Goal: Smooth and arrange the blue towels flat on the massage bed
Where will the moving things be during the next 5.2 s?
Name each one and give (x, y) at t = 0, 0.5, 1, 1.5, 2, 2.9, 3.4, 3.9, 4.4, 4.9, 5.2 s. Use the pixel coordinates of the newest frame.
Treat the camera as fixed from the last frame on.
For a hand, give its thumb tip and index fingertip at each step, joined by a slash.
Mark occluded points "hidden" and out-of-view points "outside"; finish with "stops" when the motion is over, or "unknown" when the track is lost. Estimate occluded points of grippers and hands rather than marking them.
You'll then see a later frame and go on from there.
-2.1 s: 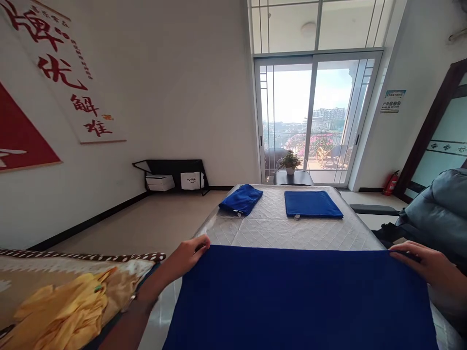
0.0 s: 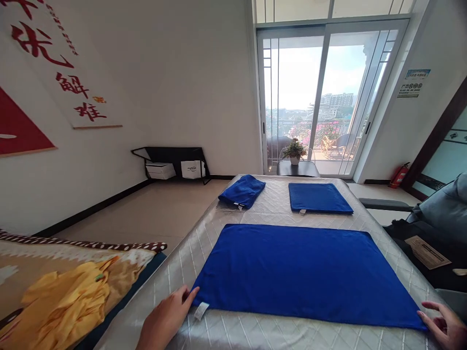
left hand: (196, 291)/(190, 306) (193, 294)/(189, 308) (223, 252)/(223, 250) (236, 234)/(240, 224) stops

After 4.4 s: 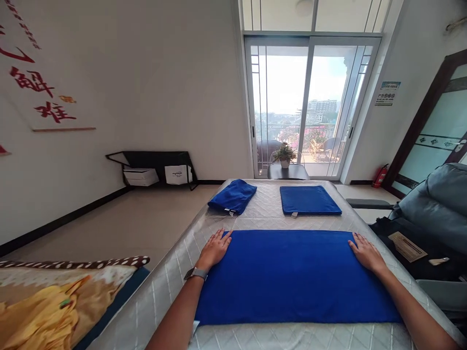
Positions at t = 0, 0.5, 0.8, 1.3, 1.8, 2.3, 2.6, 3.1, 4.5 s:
right hand: (350, 242)/(353, 234) (350, 243)/(352, 234) (286, 242)/(288, 231) (280, 246)/(284, 233) (347, 240)/(354, 233) (343, 238)/(347, 229) (278, 241)/(282, 230) (267, 246)/(272, 234) (251, 251)/(257, 237)

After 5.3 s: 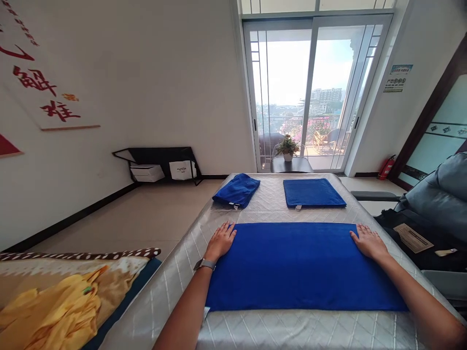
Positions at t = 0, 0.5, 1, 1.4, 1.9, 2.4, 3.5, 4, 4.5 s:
right hand: (352, 234)/(354, 229) (279, 242)/(281, 228) (266, 239)/(270, 226) (332, 234)/(334, 224) (348, 233)/(351, 225) (349, 233)/(349, 225) (297, 236)/(300, 225) (306, 226)/(309, 218) (273, 242)/(278, 227)

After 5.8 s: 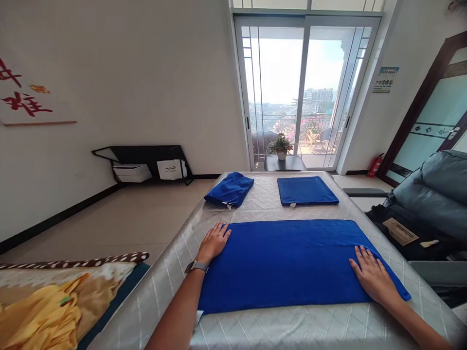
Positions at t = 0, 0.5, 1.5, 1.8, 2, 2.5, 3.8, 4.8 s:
right hand: (351, 265)/(353, 250) (334, 255)/(336, 243) (336, 226)/(337, 219) (343, 227)/(345, 219) (342, 227)/(342, 218) (241, 243)/(245, 228) (347, 226)/(348, 221) (270, 236)/(274, 224)

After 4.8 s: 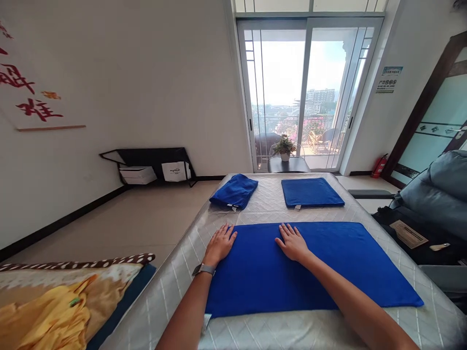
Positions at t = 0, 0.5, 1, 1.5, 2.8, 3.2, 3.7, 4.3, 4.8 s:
right hand: (276, 239)/(279, 226) (348, 230)/(353, 223) (348, 230)/(353, 222) (350, 230)/(352, 223) (315, 233)/(317, 223) (351, 231)/(352, 223) (350, 231)/(352, 223) (330, 231)/(325, 222) (256, 249)/(259, 234)

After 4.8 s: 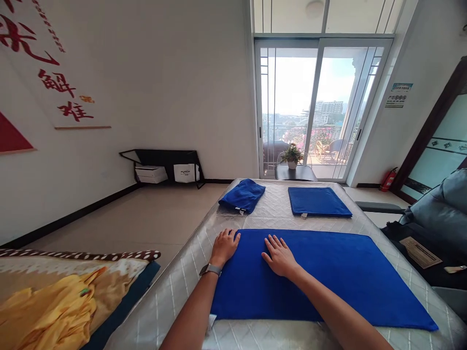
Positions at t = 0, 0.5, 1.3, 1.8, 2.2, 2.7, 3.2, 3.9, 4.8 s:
right hand: (262, 253)/(265, 239) (318, 244)/(319, 234) (354, 243)/(357, 236) (354, 244)/(357, 235) (343, 240)/(344, 232) (269, 253)/(272, 238) (322, 243)/(324, 233) (355, 242)/(358, 234) (265, 250)/(270, 237)

